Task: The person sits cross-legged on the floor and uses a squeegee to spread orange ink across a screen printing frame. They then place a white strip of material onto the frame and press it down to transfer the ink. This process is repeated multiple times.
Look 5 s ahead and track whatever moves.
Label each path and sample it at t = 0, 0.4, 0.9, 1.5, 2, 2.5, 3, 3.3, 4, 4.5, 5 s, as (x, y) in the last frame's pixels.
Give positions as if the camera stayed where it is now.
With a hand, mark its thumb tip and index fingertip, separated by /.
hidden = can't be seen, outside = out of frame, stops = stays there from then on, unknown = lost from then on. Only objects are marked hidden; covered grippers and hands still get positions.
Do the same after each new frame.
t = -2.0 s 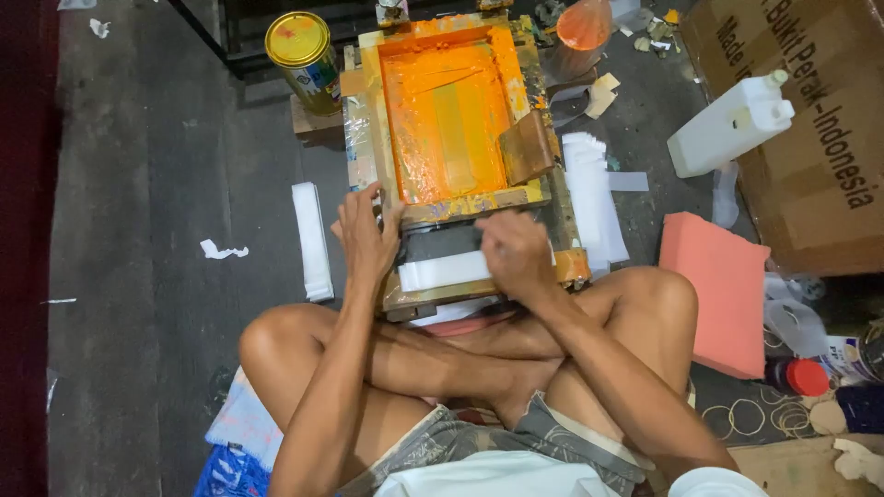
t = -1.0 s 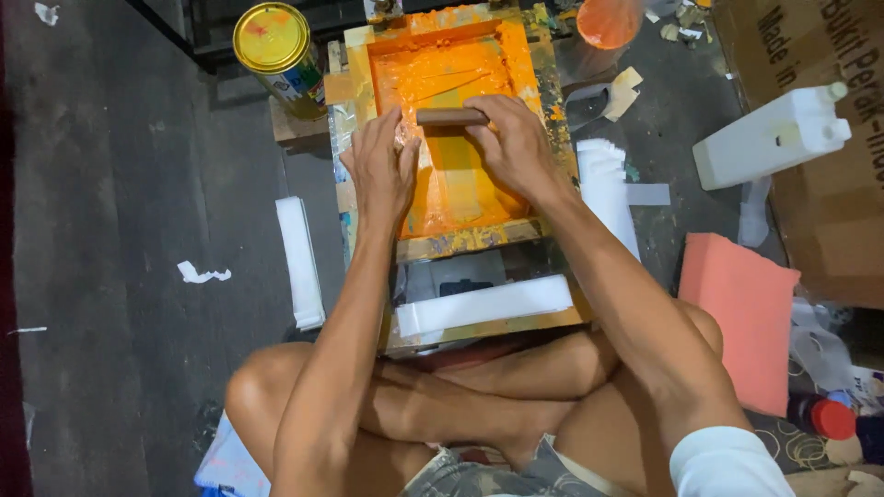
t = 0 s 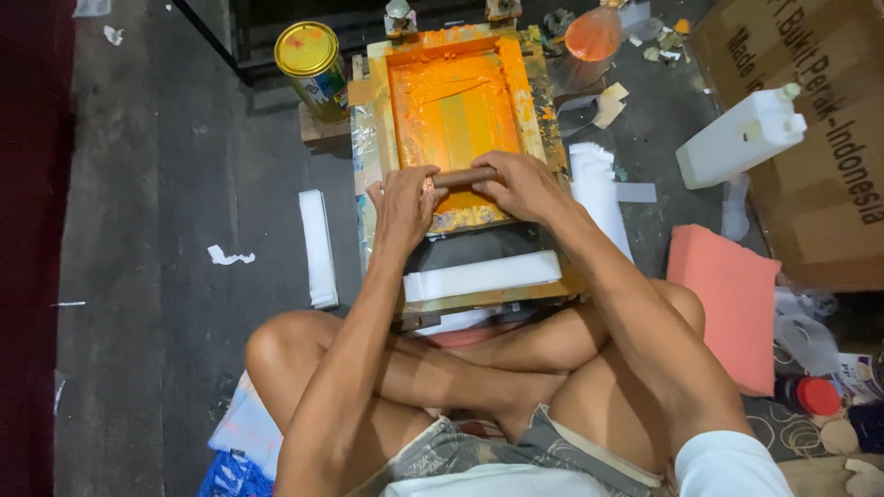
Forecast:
wooden squeegee: (463, 177) (465, 186) (468, 184) (456, 136) (459, 108) (463, 164) (467, 192) (466, 183) (460, 153) (456, 114) (463, 157)
left hand: (436, 194)/(436, 173) (445, 196)/(437, 186) (444, 199)/(434, 196) (434, 151)/(430, 128) (432, 118)/(430, 106) (430, 182)/(433, 161) (443, 207)/(440, 195) (445, 193)/(436, 182) (440, 174)/(428, 148) (422, 132)/(426, 112) (428, 175)/(431, 156)
right hand: (482, 182)/(472, 169) (480, 195)/(478, 164) (483, 195)/(491, 152) (472, 148)/(477, 103) (478, 111)/(477, 94) (480, 162)/(489, 160) (490, 202)/(489, 180) (485, 193)/(493, 175) (481, 168)/(485, 120) (486, 117)/(472, 96) (485, 159)/(476, 153)

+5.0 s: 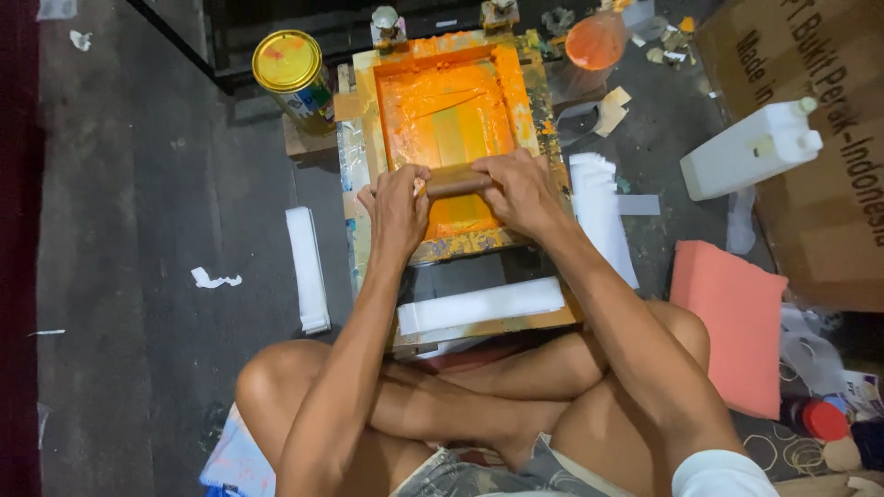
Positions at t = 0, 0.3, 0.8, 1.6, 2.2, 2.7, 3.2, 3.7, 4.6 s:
wooden squeegee: (459, 181) (463, 212) (458, 212) (458, 196) (453, 132) (455, 165) (464, 222) (464, 207) (463, 210)
left hand: (422, 199)/(425, 180) (431, 228)/(429, 212) (438, 225)/(426, 211) (436, 219)/(422, 184) (425, 151)/(428, 139) (421, 179)/(431, 159) (432, 234)/(441, 215) (438, 216)/(433, 203) (438, 220)/(433, 207)
right hand: (483, 184)/(473, 178) (492, 218)/(483, 204) (482, 223)/(486, 198) (486, 211)/(489, 162) (485, 137)/(473, 108) (482, 173)/(483, 171) (497, 230)/(487, 218) (490, 214)/(492, 188) (488, 217)/(491, 197)

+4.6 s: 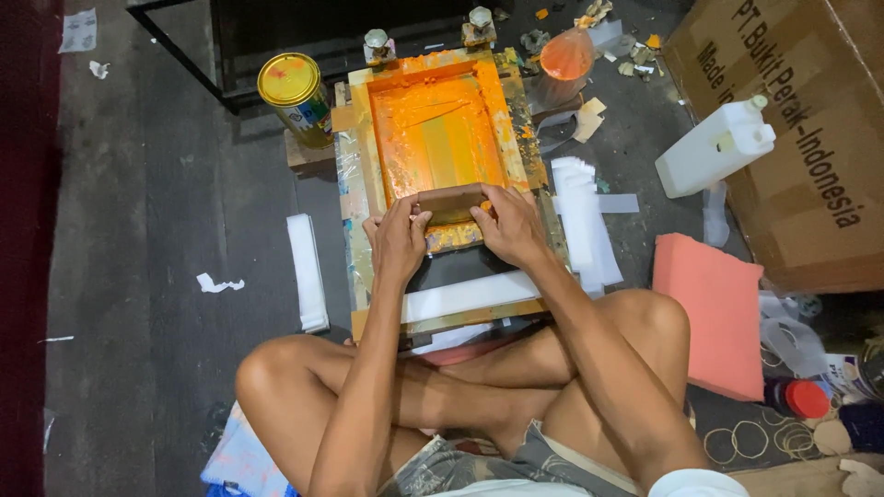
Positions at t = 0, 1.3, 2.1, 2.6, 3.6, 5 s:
wooden squeegee: (450, 203) (440, 145) (447, 209) (447, 204) (444, 177) (454, 219)
left hand: (428, 213)/(423, 201) (411, 160)/(414, 144) (428, 228)/(418, 215) (427, 227)/(417, 213) (429, 197)/(418, 183) (429, 234)/(428, 220)
right hand: (473, 209)/(476, 191) (458, 145)/(448, 137) (470, 214)/(474, 197) (474, 215)/(478, 190) (466, 195)/(473, 144) (477, 222)/(467, 214)

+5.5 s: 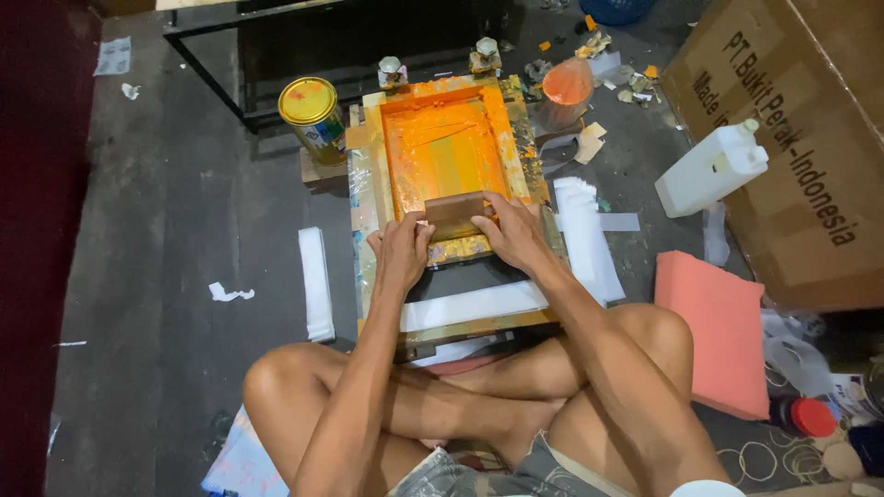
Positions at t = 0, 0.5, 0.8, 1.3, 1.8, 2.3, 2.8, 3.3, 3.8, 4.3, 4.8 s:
wooden squeegee: (454, 213) (450, 203) (446, 175) (445, 157) (452, 202) (457, 221) (456, 211) (449, 184) (446, 153) (452, 199) (457, 228)
left hand: (430, 227)/(425, 219) (432, 229)/(417, 194) (426, 200)/(410, 163) (417, 173)/(423, 158) (423, 217)/(429, 203) (429, 241)/(431, 226) (438, 231)/(427, 211) (431, 209)/(423, 191) (420, 166)/(421, 154) (422, 214)/(424, 198) (429, 245)/(429, 233)
right hand: (475, 218)/(478, 195) (475, 217)/(477, 180) (468, 190)/(473, 149) (464, 153)/(456, 147) (472, 199)/(465, 196) (480, 227)/(477, 217) (477, 226)/(483, 193) (472, 198)/(476, 164) (469, 155)/(469, 141) (472, 200)/(477, 191) (483, 237)/(483, 225)

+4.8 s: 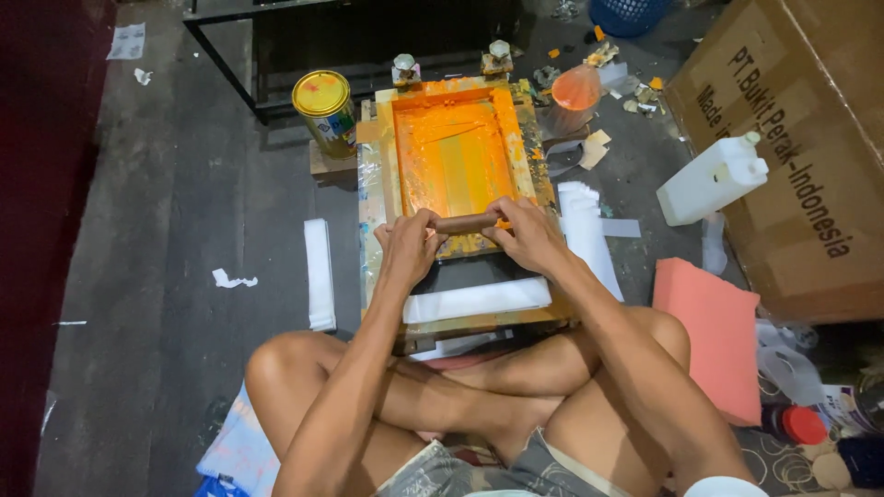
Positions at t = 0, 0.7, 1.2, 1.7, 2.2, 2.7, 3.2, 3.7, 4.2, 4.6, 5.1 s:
wooden squeegee: (466, 224) (461, 205) (454, 154) (456, 162) (464, 215) (462, 215) (458, 203) (453, 156) (453, 168) (459, 213) (462, 218)
left hand: (437, 239)/(437, 228) (440, 226)/(433, 208) (436, 176)/(427, 158) (421, 174)/(429, 159) (433, 231)/(435, 218) (440, 232)/(432, 224) (442, 220)/(430, 207) (429, 170)/(428, 154) (423, 181)/(429, 165) (429, 228)/(433, 212) (433, 233)/(432, 217)
right hand: (491, 233)/(492, 221) (483, 219)/(486, 177) (473, 171)/(477, 129) (480, 163)/(473, 155) (482, 218)/(483, 209) (484, 225)/(482, 200) (479, 214)/(482, 174) (470, 165)/(479, 127) (479, 175)/(470, 159) (486, 221)/(479, 205) (482, 223)/(484, 209)

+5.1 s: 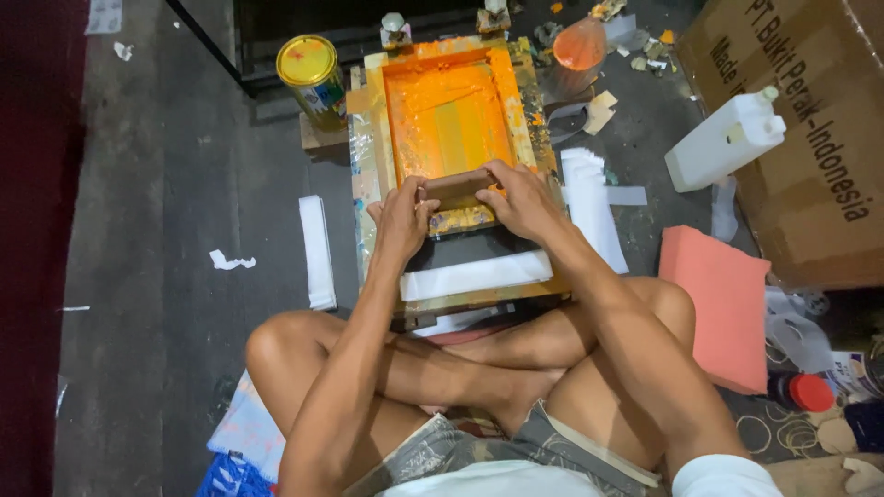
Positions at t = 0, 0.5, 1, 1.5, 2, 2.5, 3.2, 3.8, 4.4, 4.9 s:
wooden squeegee: (459, 189) (457, 179) (446, 129) (444, 116) (454, 179) (455, 189) (517, 155) (524, 42) stops
orange-inked screen printing frame: (450, 133) (450, 133) (450, 133) (450, 133) (450, 133) (450, 133) (450, 133) (448, 135) (444, 73) (441, 81)
translucent white strip: hidden hidden hidden hidden hidden hidden hidden hidden (454, 174) (437, 204)
left hand: (429, 206)/(427, 189) (440, 198)/(430, 178) (424, 159)/(426, 142) (414, 143)/(424, 125) (424, 206)/(429, 188) (435, 205)/(428, 196) (439, 210)/(397, 174) (415, 240)/(386, 192) (366, 114)/(316, 79) (369, 129)/(323, 90)
right hand: (479, 194)/(481, 179) (482, 194)/(480, 152) (470, 153)/(474, 111) (480, 135)/(463, 120) (488, 191)/(476, 177) (474, 196)/(465, 173) (523, 173)/(534, 164) (523, 207)/(523, 211) (474, 246)/(458, 223) (463, 252)/(462, 251)

